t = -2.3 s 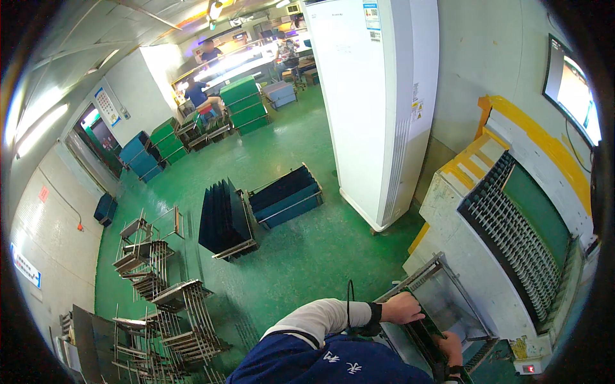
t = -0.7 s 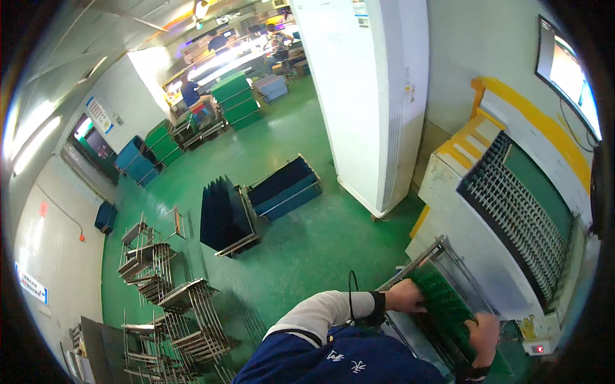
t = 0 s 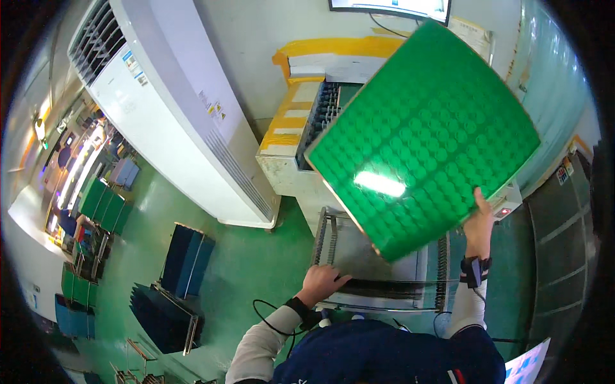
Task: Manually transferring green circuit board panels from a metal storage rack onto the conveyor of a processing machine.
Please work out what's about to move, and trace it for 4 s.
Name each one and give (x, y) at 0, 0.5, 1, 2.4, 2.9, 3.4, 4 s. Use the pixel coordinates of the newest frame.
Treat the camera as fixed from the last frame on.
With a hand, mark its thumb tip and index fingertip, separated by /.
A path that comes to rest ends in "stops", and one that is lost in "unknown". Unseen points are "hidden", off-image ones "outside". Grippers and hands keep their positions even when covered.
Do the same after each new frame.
green circuit board panel: (423, 139) (403, 161) (404, 152) (416, 141) stops
right hand: (472, 197)/(471, 187) (425, 197)/(424, 197) (414, 195)/(412, 197) (414, 189)/(406, 195) (377, 281)/(378, 279) (377, 283)/(383, 284) (378, 286)/(385, 282)

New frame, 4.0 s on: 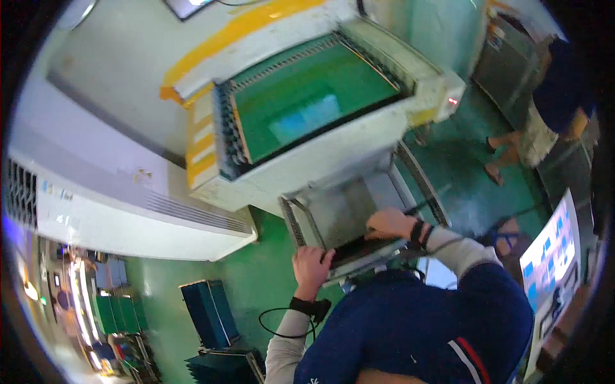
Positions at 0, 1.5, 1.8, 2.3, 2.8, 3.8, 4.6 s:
green circuit board panel: hidden (376, 246) (378, 245) (377, 242) (374, 236) (332, 182) (336, 140)
left hand: (332, 254)/(322, 257) (328, 257)/(321, 255) (328, 259)/(320, 255) (327, 258)/(321, 257) (343, 259)/(336, 253) (350, 253)/(338, 257) (349, 253)/(334, 260)
right hand: (368, 239)/(373, 231) (366, 247)/(378, 240) (368, 248)/(377, 239) (368, 243)/(377, 236) (364, 236)/(373, 229) (394, 170)/(403, 165) (383, 166)/(380, 159)

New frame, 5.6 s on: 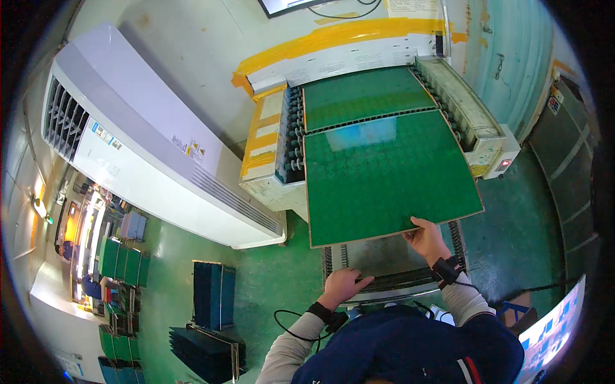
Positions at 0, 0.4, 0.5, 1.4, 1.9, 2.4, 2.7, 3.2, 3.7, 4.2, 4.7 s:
green circuit board panel: (389, 177) (390, 173) (388, 173) (389, 162) (388, 158) (387, 154) (386, 153) (385, 151) (384, 148) (381, 144) (380, 140)
right hand: (414, 218)/(413, 220) (414, 213)/(414, 216) (414, 211)/(414, 214) (410, 199)/(410, 200) (408, 193)/(410, 197) (407, 189)/(409, 194) (406, 188)/(409, 192) (405, 186)/(408, 190) (404, 180)/(405, 184) (403, 176)/(405, 179) (402, 171)/(403, 175)

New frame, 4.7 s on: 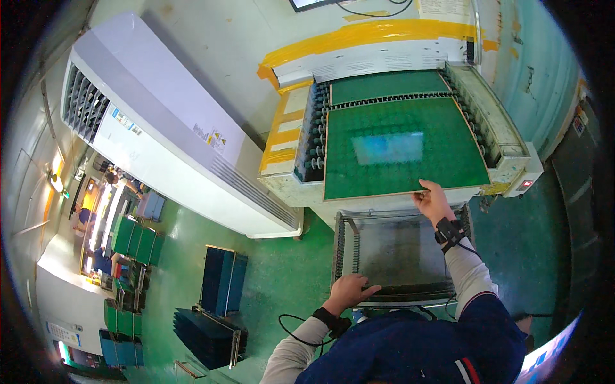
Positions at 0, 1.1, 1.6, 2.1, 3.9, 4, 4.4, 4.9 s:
green circuit board panel: (403, 148) (378, 140) stops
left hand: (378, 288)/(362, 288) (379, 287)/(364, 286) (383, 283)/(367, 282) stops
right hand: (422, 180)/(423, 184) (398, 264)/(397, 263) (400, 285)/(401, 280) stops

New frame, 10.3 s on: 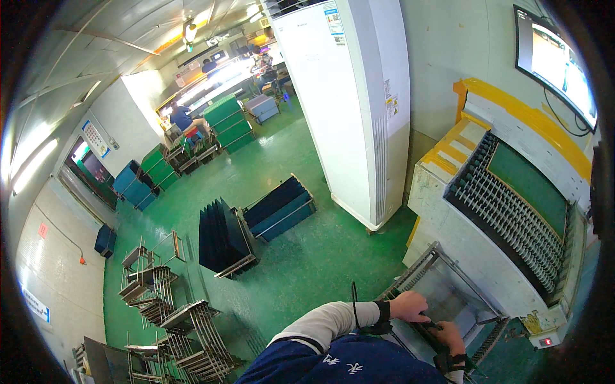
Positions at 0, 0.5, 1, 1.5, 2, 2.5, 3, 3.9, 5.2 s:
green circuit board panel: (433, 335) (433, 335) (433, 335) (433, 335) (433, 335) (433, 335) (433, 335) (432, 330) (492, 280)
left hand: (426, 320)/(417, 311) (426, 320)/(416, 311) (426, 320)/(417, 311) (426, 321)/(416, 311) (426, 320)/(416, 312) (426, 320)/(416, 311) (426, 320)/(416, 311) (419, 331)/(413, 320) (422, 331)/(415, 319)
right hand: (429, 331)/(435, 329) (429, 331)/(434, 330) (429, 331)/(434, 330) (429, 334)/(434, 330) (429, 332)/(434, 330) (429, 332)/(434, 330) (428, 331)/(435, 330) (434, 327)/(441, 325) (525, 313)/(533, 306)

